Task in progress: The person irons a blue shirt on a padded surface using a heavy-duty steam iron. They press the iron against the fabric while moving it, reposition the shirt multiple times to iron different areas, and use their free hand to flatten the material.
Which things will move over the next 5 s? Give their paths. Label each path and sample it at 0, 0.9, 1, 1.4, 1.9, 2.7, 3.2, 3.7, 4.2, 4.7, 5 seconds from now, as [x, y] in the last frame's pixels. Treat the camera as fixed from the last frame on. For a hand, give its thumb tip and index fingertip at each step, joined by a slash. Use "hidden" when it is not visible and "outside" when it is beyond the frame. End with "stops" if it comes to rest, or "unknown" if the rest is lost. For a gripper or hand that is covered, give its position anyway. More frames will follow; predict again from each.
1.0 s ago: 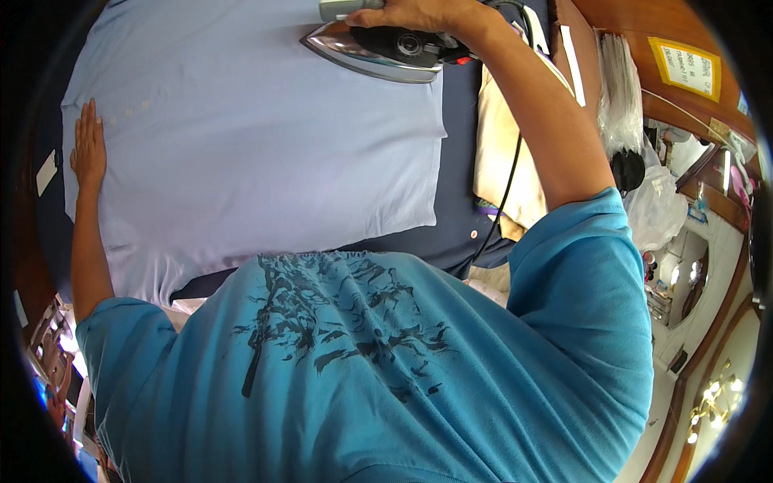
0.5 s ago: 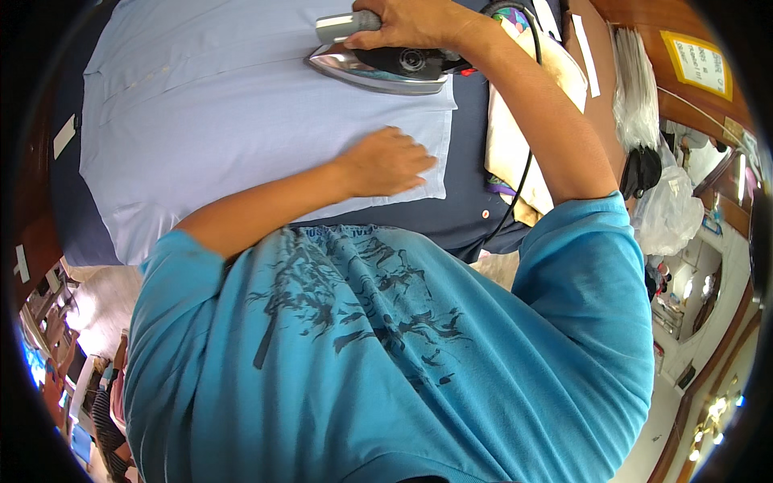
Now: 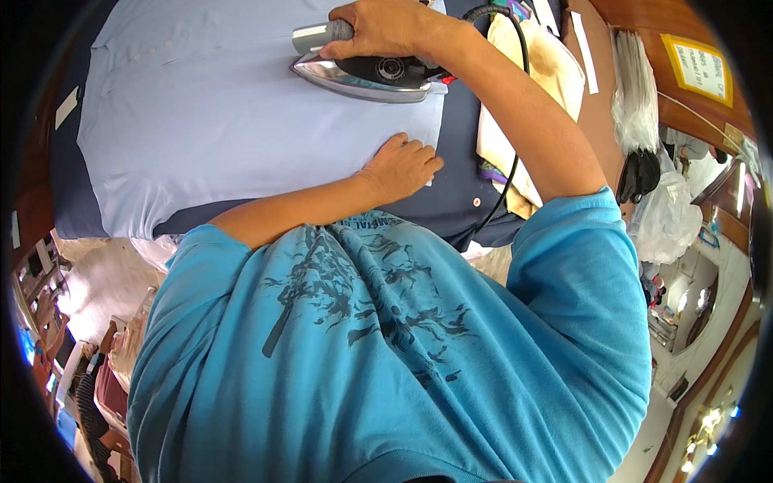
black and chrome steam iron: [374, 68] [420, 104] [431, 109] [416, 106] [456, 129] [307, 149] [312, 174] [211, 179] [247, 84] [236, 29] [240, 36]
light blue buttoned shirt: [248, 72] [245, 76] [245, 76] [245, 76] [245, 76] [245, 76] [245, 76] [226, 60] [190, 72] stops
left hand: [426, 175]/[429, 170] [339, 202]/[350, 188] [313, 202]/[319, 187] [311, 196]/[316, 183] [309, 204]/[324, 189] [213, 198]/[210, 188] [190, 199]/[187, 190] [180, 215]/[177, 215] [124, 147]/[118, 140] [142, 58]/[137, 42] [137, 61]/[133, 44]
right hand: [327, 53]/[351, 32] [388, 81]/[407, 58] [403, 79]/[424, 65] [402, 63]/[407, 52] [466, 83]/[480, 87] [252, 136]/[278, 105] [289, 182]/[295, 146] [163, 178]/[183, 143] [193, 62]/[230, 41] [194, 4]/outside [196, 11]/outside

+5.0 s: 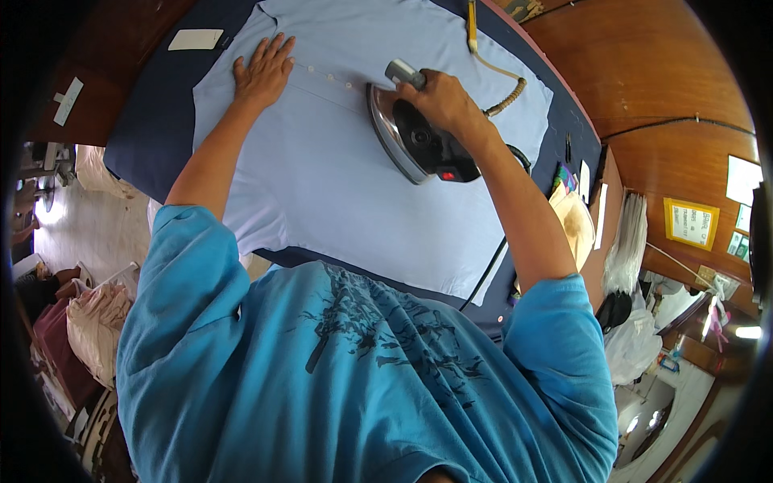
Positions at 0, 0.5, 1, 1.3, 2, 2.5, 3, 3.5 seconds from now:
black and chrome steam iron: [418, 134] [406, 139] [433, 173] [532, 234] [571, 244] stops
light blue buttoned shirt: [356, 127] [356, 127] [356, 127] [356, 127] [356, 127] [356, 127] [356, 127] [349, 144]
right hand: [400, 84]/[417, 90] [386, 90]/[404, 91] [420, 149]/[429, 128] [543, 214]/[553, 197] [516, 152]/[524, 140] [502, 172]/[518, 157] [510, 178]/[531, 168] [496, 261]/[499, 270]

